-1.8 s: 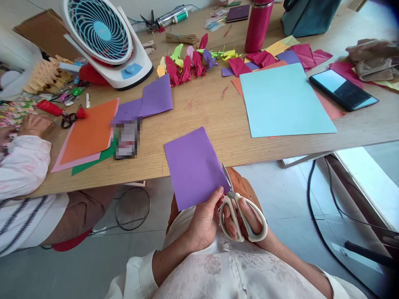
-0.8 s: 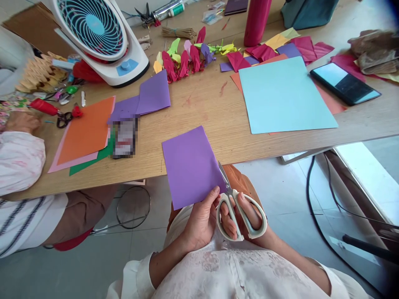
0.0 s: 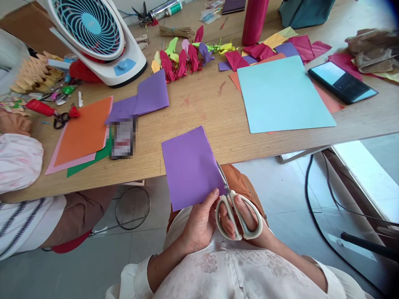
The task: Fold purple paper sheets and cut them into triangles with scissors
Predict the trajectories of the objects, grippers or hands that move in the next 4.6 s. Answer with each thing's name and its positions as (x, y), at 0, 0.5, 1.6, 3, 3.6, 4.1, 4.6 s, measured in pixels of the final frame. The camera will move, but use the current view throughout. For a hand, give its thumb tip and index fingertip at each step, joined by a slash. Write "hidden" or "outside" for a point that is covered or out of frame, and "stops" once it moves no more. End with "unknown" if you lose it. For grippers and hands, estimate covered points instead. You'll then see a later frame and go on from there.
white-handled scissors: (231, 200) (231, 200) (230, 199) (276, 143) (291, 93) (297, 89) (297, 89)
large purple paper sheets: (191, 168) (191, 169) (192, 170) hidden (172, 139) (176, 136) (177, 131)
right hand: (235, 194)/(222, 214) (234, 192)/(222, 213) (235, 191)/(221, 213) (276, 159)/(284, 160) (293, 100)/(298, 98) (262, 132)/(247, 124) (269, 125)/(255, 122)

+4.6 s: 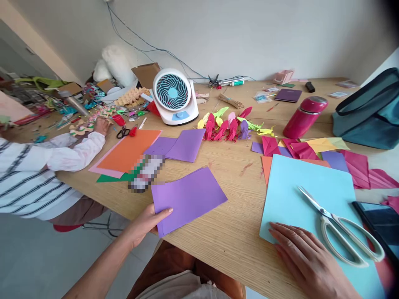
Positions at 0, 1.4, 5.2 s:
large purple paper sheets: (187, 199) (246, 200) (307, 168)
left hand: (177, 207)/(176, 206) (191, 194)/(197, 194) unknown
right hand: (282, 251)/(267, 234) (286, 227)/(283, 211) (262, 197)/(263, 186)

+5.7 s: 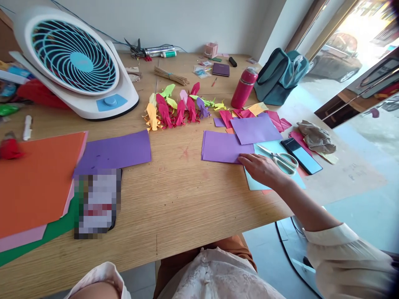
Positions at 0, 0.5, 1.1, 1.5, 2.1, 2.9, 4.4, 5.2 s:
purple paper sheet: (224, 148) (224, 148) (227, 146) (214, 150) (199, 166) (209, 209) (204, 203) (211, 198)
right hand: (246, 163)/(238, 161) (242, 163)/(236, 162) (244, 161)/(237, 157) (238, 162)/(233, 157) (223, 184)/(217, 181) (240, 225)/(231, 217) (242, 217)/(235, 213) (239, 204)/(241, 202)

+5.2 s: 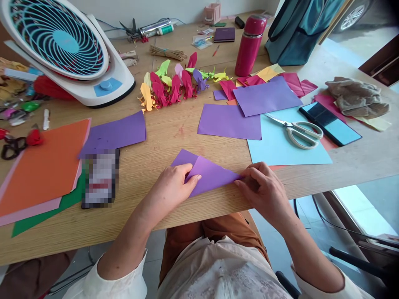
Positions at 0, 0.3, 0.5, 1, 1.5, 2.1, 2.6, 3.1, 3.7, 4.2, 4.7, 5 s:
purple paper sheet: (203, 174) (203, 174) (202, 175) (201, 180) (189, 185) (176, 183) (177, 183) (182, 180) (190, 177) (190, 177) (196, 179) (198, 179)
left hand: (197, 176)/(185, 183) (196, 177)/(183, 184) (196, 177)/(184, 184) (207, 173)/(209, 156) (214, 175)/(211, 177) (199, 163)/(193, 167) (194, 163)/(188, 168) (194, 161)/(187, 165) (194, 157)/(193, 163) (192, 158)/(196, 150) (197, 158)/(203, 157) (200, 157)/(204, 158)
right hand: (238, 181)/(240, 180) (243, 183)/(240, 183) (238, 179)/(237, 182) (227, 174)/(232, 181) (228, 175)/(230, 175) (217, 159)/(218, 157) (218, 161)/(222, 162) (219, 154)/(224, 156) (220, 150)/(220, 150) (219, 149)/(221, 151) (223, 143)/(223, 148) (223, 142)/(226, 148)

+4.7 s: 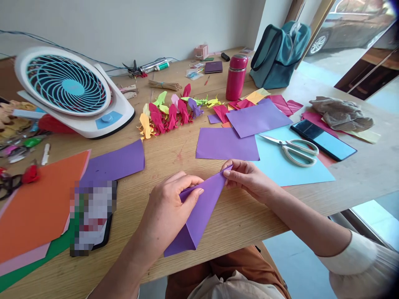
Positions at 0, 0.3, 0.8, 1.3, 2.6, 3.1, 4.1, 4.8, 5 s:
purple paper sheet: (198, 213) (200, 213) (198, 213) (199, 214) (196, 214) (196, 214) (198, 196) stops
left hand: (197, 189)/(204, 188) (200, 188)/(205, 188) (217, 178)/(212, 183) (216, 184)/(212, 191) (212, 184)/(207, 193) (211, 184)/(207, 192) (194, 193)/(182, 188) (191, 182)/(186, 193) (189, 181)/(185, 189)
right hand: (222, 172)/(223, 175) (223, 171)/(226, 176) (223, 171)/(228, 176) (223, 174)/(226, 178) (226, 170)/(228, 175) (227, 170)/(229, 176) (234, 158)/(237, 163) stops

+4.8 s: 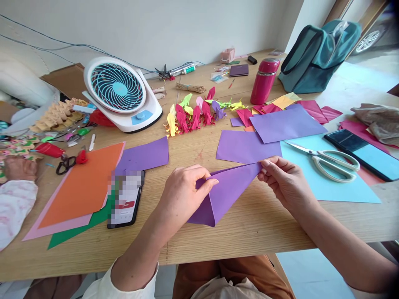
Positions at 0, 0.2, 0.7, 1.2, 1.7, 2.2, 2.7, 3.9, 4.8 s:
purple paper sheet: (218, 193) (217, 192) (214, 221) (216, 223) (217, 221) (217, 217) (217, 218) stops
left hand: (214, 180)/(208, 188) (212, 179)/(208, 185) (210, 199)/(206, 205) (211, 203)/(208, 206) (216, 211)/(218, 209) (219, 235)/(220, 214) (221, 237)/(219, 215) (222, 242)/(220, 210) (223, 240)/(222, 208)
right hand: (262, 161)/(263, 167) (261, 161)/(263, 168) (262, 210)/(267, 219) (264, 215)/(269, 223) (263, 215)/(270, 223) (263, 216)/(269, 223) (263, 216)/(270, 223) (265, 215)/(270, 223) (265, 224)/(246, 214)

